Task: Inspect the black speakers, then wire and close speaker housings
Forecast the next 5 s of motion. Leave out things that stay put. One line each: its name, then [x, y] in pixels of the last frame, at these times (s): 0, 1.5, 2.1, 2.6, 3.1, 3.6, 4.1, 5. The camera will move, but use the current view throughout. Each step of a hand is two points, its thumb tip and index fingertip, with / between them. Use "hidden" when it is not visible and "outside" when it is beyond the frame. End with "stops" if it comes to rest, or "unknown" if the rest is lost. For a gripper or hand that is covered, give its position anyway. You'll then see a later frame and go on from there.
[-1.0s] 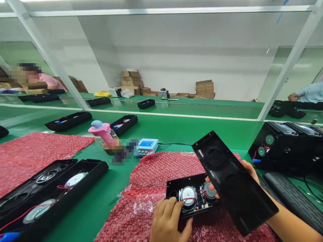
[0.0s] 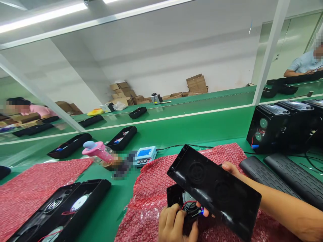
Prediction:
black textured speaker cover: [215, 191] [215, 193] [214, 193] [206, 191] [198, 190] [190, 188] [204, 187] [201, 191]
black speaker housing with drivers: [191, 204] [189, 208] [189, 208] [189, 205] [192, 200] [211, 206] [211, 206] [199, 209]
left hand: [188, 216]/[185, 215] [189, 217]/[186, 216] [189, 217]/[187, 217] [189, 217]/[186, 217] [189, 216]/[185, 213] [174, 227]/[170, 206] [171, 196]/[167, 183] [167, 197]/[167, 185]
right hand: [221, 166]/[200, 188] [221, 170]/[201, 199] [224, 173]/[206, 205] unknown

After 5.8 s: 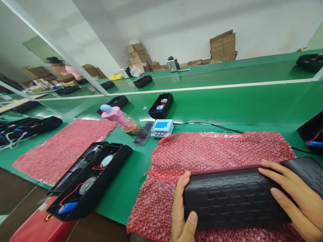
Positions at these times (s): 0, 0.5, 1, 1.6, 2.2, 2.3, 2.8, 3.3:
black textured speaker cover: [235, 198] [232, 193] [231, 189] [233, 178] [222, 160] [222, 159] [223, 156] [219, 154]
black speaker housing with drivers: hidden hidden hidden [242, 205] [226, 180] [226, 181] [226, 177] [223, 172]
left hand: [190, 209]/[185, 181] [190, 194]/[186, 175] [189, 187]/[187, 170] [218, 205]/[212, 164] [219, 177]/[211, 153] [219, 179]/[214, 151] [215, 178]/[214, 147] [214, 179]/[215, 154]
right hand: [271, 191]/[259, 171] [268, 182]/[255, 166] [265, 177]/[254, 162] [253, 159]/[253, 167] [245, 176]/[236, 168] [244, 174]/[235, 167] [240, 173]/[221, 160] [246, 169]/[219, 154]

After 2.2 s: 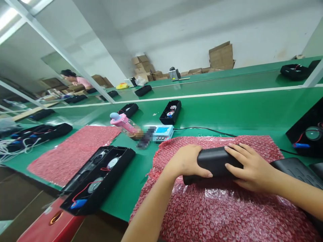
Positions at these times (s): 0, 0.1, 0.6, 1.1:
right hand: [235, 176]/[226, 168] [234, 174]/[225, 167] [231, 174]/[214, 162] [236, 170]/[212, 156]

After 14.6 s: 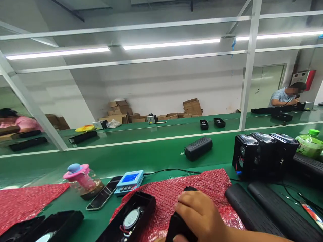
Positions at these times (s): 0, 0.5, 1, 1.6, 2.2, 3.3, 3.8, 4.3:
black speaker housing with blue battery: [183, 220] [187, 238] outside outside outside outside outside outside

